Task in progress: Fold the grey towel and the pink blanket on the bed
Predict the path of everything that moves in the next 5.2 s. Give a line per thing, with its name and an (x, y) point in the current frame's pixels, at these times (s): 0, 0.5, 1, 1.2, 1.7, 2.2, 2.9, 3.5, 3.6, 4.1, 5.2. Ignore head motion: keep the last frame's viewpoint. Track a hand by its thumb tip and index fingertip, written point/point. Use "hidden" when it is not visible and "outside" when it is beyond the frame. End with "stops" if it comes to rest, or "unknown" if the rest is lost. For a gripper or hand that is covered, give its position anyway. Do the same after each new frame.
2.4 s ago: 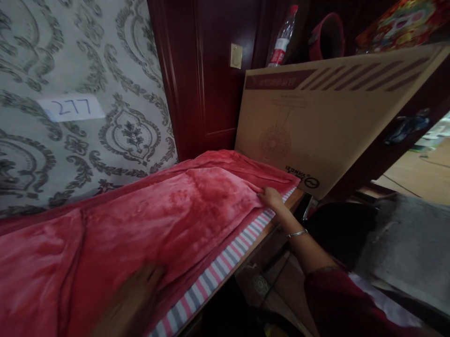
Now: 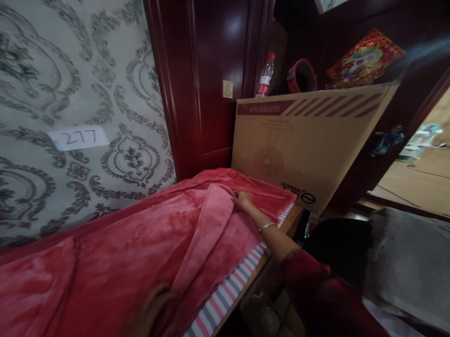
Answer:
pink fleece blanket: (130, 262) (139, 250) (139, 246) (137, 244) (161, 229) (147, 227) (150, 247) (152, 248) (152, 251) (149, 252) (124, 283)
right hand: (233, 196)/(231, 192) (220, 219)/(211, 221) (225, 222)/(222, 219) (224, 224)/(221, 223) (200, 220)/(189, 213) (226, 182)/(226, 183) (248, 226)/(246, 214) (268, 210)/(271, 215) (270, 210)/(273, 215) (265, 205)/(270, 213) (267, 211)/(272, 213)

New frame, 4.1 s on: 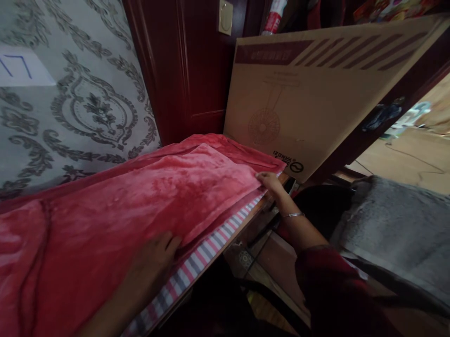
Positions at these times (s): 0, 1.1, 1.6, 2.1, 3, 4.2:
pink fleece blanket: (127, 215) (104, 243) (116, 226) (127, 210) (197, 187) (206, 183)
left hand: (169, 253)/(181, 244) (106, 269)/(95, 244) (96, 267)/(92, 244) unknown
right hand: (252, 172)/(256, 180) (252, 178)/(257, 181) (244, 171)/(248, 177) (244, 171)/(247, 178) (248, 172)/(247, 174) (256, 176)/(255, 175)

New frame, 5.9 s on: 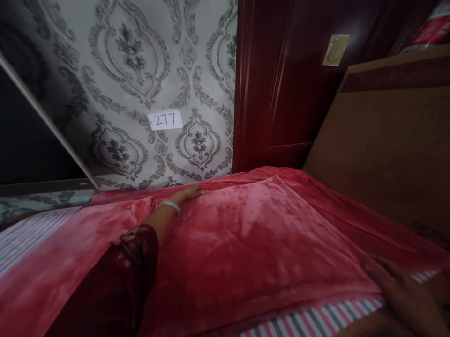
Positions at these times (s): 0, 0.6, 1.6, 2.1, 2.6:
pink fleece blanket: (197, 248) (172, 252) (159, 270) (162, 269) (160, 266)
left hand: (207, 192)/(204, 194) (197, 208)/(199, 202) outside/(196, 321) outside/(198, 325) outside/(204, 331)
right hand: (367, 262)/(366, 260) (370, 262)/(377, 256) (228, 335)/(216, 313) (237, 322)/(216, 311) (218, 259)/(213, 233)

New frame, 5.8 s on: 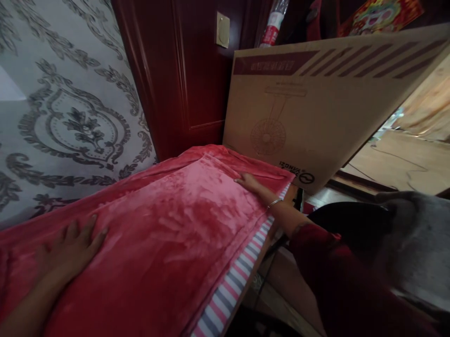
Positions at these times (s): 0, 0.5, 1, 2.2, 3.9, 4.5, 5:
pink fleece blanket: (144, 239) (146, 234) (147, 242) (105, 267) outside outside outside
right hand: (232, 178)/(234, 178) (246, 186)/(251, 187) (255, 188)/(261, 192) (245, 195)/(245, 182) (264, 194)/(267, 191) (198, 225)/(183, 218) (182, 319)/(152, 324)

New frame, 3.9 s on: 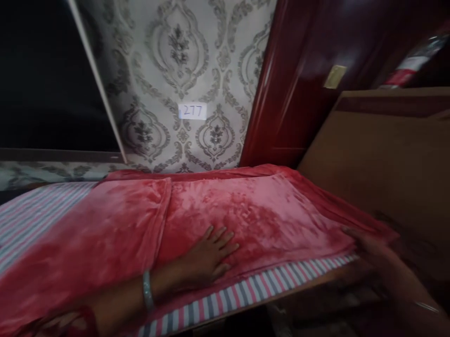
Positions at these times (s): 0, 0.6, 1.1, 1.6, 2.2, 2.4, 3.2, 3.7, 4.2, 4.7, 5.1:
pink fleece blanket: (179, 229) (181, 219) (171, 223) (158, 233) (156, 233) (145, 234) (164, 223) (170, 221) (173, 221) (164, 229) (163, 231)
right hand: (342, 226)/(347, 225) (276, 208)/(266, 198) (246, 258)/(230, 246) (212, 263)/(195, 250) (208, 268)/(197, 261) (192, 277)/(184, 277) (241, 259)/(234, 254) (260, 256)/(271, 225) (280, 265)/(274, 239) (279, 267)/(264, 246) (278, 270)/(262, 251)

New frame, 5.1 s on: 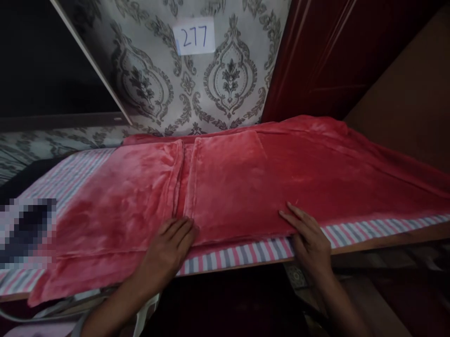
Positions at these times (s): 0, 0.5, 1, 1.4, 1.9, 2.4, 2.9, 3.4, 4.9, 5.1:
pink fleece blanket: (172, 192) (171, 191) (181, 188) (181, 184) (177, 187) (174, 196) (170, 197) (171, 199) (178, 201) (177, 200)
right hand: (296, 230)/(280, 212) (294, 228)/(278, 212) (290, 227)/(279, 211) (291, 226)/(278, 209) (293, 226)/(279, 209) (297, 224)/(281, 205) (276, 212)/(274, 183) (235, 197)/(227, 174) (231, 143)/(236, 136) (228, 150)/(232, 139)

